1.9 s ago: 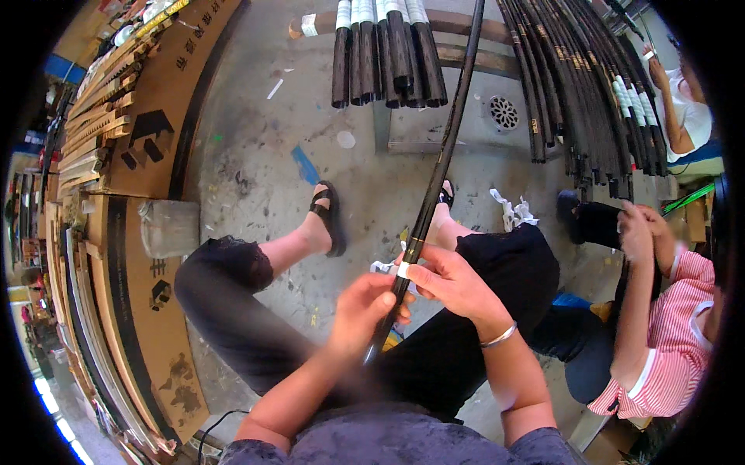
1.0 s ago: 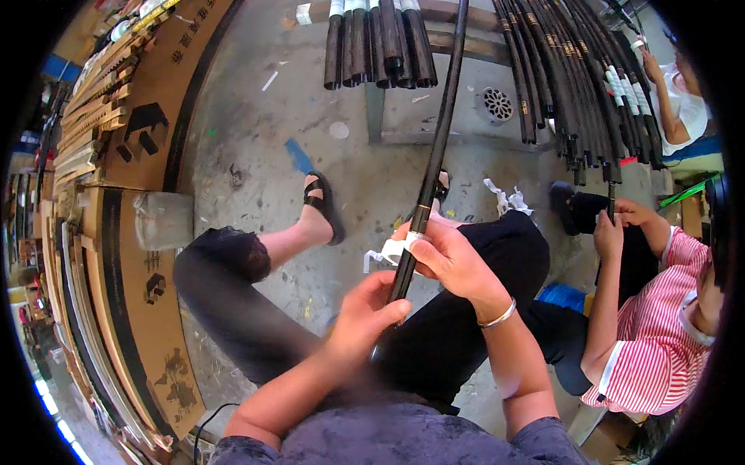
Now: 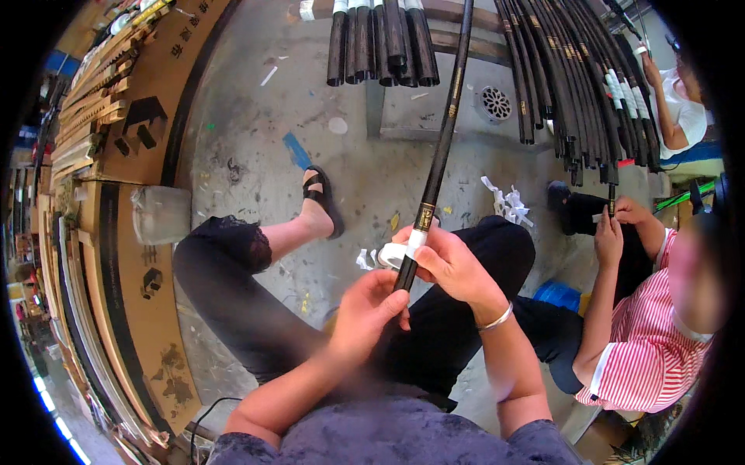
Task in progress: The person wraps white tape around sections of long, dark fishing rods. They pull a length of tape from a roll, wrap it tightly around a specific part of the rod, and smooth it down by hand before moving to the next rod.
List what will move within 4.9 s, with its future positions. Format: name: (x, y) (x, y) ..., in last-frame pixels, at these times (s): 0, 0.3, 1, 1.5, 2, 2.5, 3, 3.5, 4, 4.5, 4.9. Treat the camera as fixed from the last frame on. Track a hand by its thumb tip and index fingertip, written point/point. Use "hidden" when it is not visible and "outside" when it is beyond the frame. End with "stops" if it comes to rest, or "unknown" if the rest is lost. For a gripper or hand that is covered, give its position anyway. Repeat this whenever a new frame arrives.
dark fishing rod with white tape band: (445, 139) (444, 137) (442, 144) (445, 150) (446, 152) (448, 152) (443, 150) (448, 142) (444, 150) (444, 154) (441, 156)
roll of white tape: (393, 255) (392, 258) (401, 260) hidden hidden hidden hidden hidden hidden (419, 279) (405, 283)
left hand: (408, 293)/(409, 281) (406, 294)/(405, 283) (416, 290)/(411, 277) (422, 292)/(409, 252) (420, 289)/(409, 256) (417, 292)/(412, 261) (417, 294)/(410, 263) (412, 293)/(410, 263) (419, 295)/(413, 265) (415, 292)/(400, 259) (402, 292)/(393, 265)
right hand: (409, 246)/(399, 246) (408, 249)/(397, 249) (419, 253)/(405, 252) (415, 258)/(405, 255) (413, 267)/(406, 258) (413, 271)/(405, 258) (410, 270)/(403, 257) (414, 274)/(408, 257) (411, 275)/(410, 262) (418, 285)/(422, 269) (414, 281)/(417, 271)

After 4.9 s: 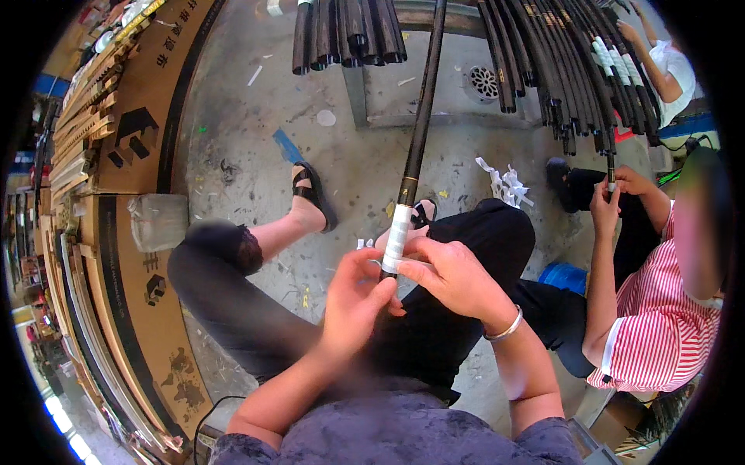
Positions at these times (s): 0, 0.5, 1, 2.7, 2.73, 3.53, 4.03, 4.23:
dark fishing rod with white tape band: (419, 135) (416, 138) (428, 129) outside outside (414, 22) stops
dark fishing rod with gold lettering: hidden hidden hidden outside outside outside (463, 6) (436, 25)
roll of white tape: (393, 270) (400, 268) (408, 267) (405, 255) (404, 254) (408, 256) (423, 251) (446, 243)
left hand: (391, 280)/(380, 252) (406, 276)/(395, 261) (401, 269)/(391, 258) outside outside (492, 32)/(460, 27) (472, 108)/(458, 100) (444, 177)/(429, 158)
right hand: (401, 267)/(406, 257) (387, 259)/(391, 251) (413, 272)/(404, 240) (411, 239)/(400, 222) (410, 239)/(400, 222) (414, 240)/(404, 223) (434, 232)/(424, 216) (466, 232)/(455, 208)

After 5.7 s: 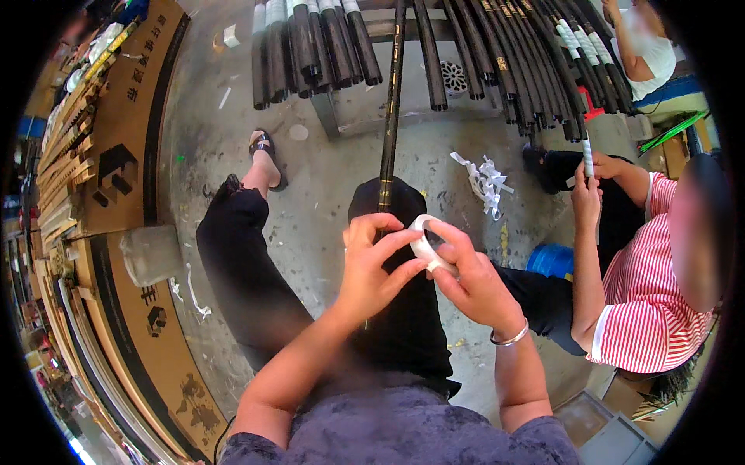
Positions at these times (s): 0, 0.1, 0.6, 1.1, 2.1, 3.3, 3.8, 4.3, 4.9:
dark fishing rod with gold lettering: (392, 122) (391, 122) (399, 122) (401, 125) (386, 138) (383, 128) stops
roll of white tape: (433, 245) (433, 241) (437, 237) (453, 235) (393, 257) (384, 252) stops
left hand: (414, 264)/(413, 234) (412, 262)/(411, 236) (407, 255)/(399, 247) (402, 249)/(385, 225) (376, 273)/(375, 244) (371, 268)/(369, 236) (370, 268)/(366, 235) stops
right hand: (437, 273)/(436, 224) (434, 272)/(433, 223) (429, 273)/(420, 227) (443, 249)/(442, 238) (380, 240)/(385, 249) (378, 238)/(385, 247) (379, 241)/(384, 247) (378, 238)/(383, 245) (375, 238)/(378, 244)

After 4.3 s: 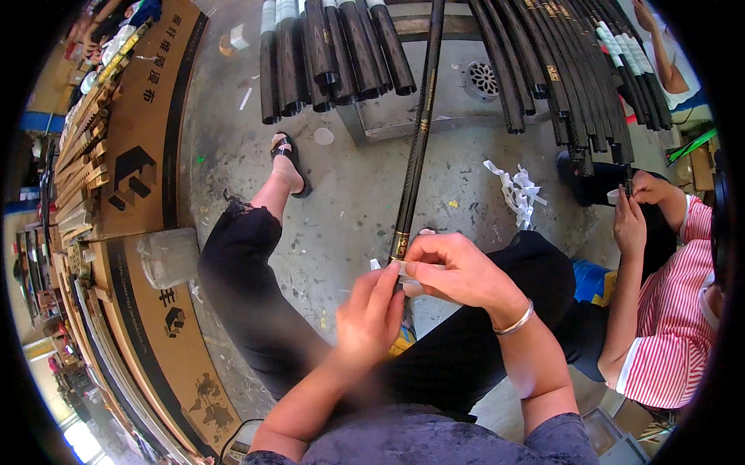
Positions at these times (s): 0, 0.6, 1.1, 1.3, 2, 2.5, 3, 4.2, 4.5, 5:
roll of white tape: (416, 286) (413, 288) (412, 289) (411, 289) (432, 256) (414, 288) stops
left hand: (396, 296)/(393, 264) (393, 292)/(388, 262) (393, 290)/(387, 261) (392, 289)/(388, 262) (397, 289)/(378, 264) (398, 293)/(391, 271) (394, 294)/(391, 266) stops
right hand: (408, 267)/(413, 274) (405, 267)/(408, 272) (404, 265)/(411, 270) (404, 266)/(410, 269) (409, 274)/(412, 270) (407, 270)/(409, 275) (403, 269)/(406, 277) (402, 273)/(406, 279) (400, 271)/(404, 279) (395, 268)/(398, 278)

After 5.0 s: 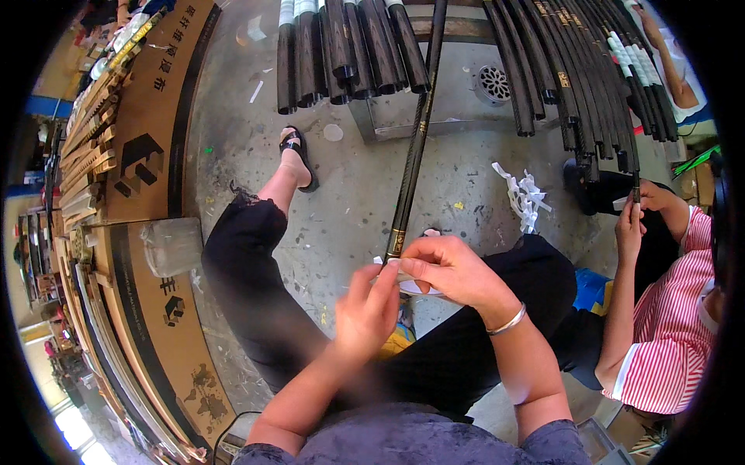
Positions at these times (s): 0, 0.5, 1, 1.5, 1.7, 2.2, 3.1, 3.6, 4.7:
dark fishing rod with gold lettering: (418, 139) (416, 139) (413, 136) (437, 45) (438, 46) (439, 44) (424, 143) stops
left hand: (391, 289)/(392, 262) (393, 285)/(394, 259) (394, 287)/(380, 263) (418, 288)/(402, 265) (415, 286)/(406, 270) (405, 278)/(405, 269) (408, 295)/(388, 263) (402, 293)/(397, 269) (400, 292)/(395, 265)
right hand: (401, 264)/(403, 274) (401, 262)/(401, 272) (403, 266)/(408, 266) (414, 280)/(414, 274) (415, 281)/(415, 277) (422, 283)/(418, 275) (416, 271)/(417, 278) (408, 270)/(411, 276) (404, 271)/(414, 279)

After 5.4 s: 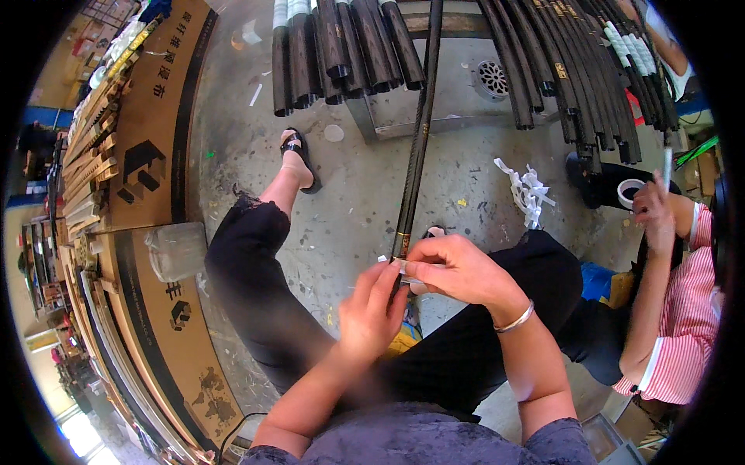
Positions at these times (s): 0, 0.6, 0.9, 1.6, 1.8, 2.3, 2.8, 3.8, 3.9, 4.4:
roll of white tape: (419, 285) (417, 284) (418, 285) (419, 283) (422, 274) (437, 279) stops
left hand: (400, 290)/(395, 263) (401, 292)/(392, 268) (400, 289)/(397, 264) (401, 291)/(390, 257) (397, 288)/(383, 254) (398, 287)/(384, 254) (398, 287)/(383, 254) (407, 290)/(391, 259) (406, 286)/(391, 255) (405, 286)/(385, 275)
right hand: (407, 268)/(416, 277) (406, 268)/(412, 276) (407, 269)/(413, 274) (406, 266)/(415, 272) (420, 272)/(415, 264) (435, 283)/(427, 262) stops

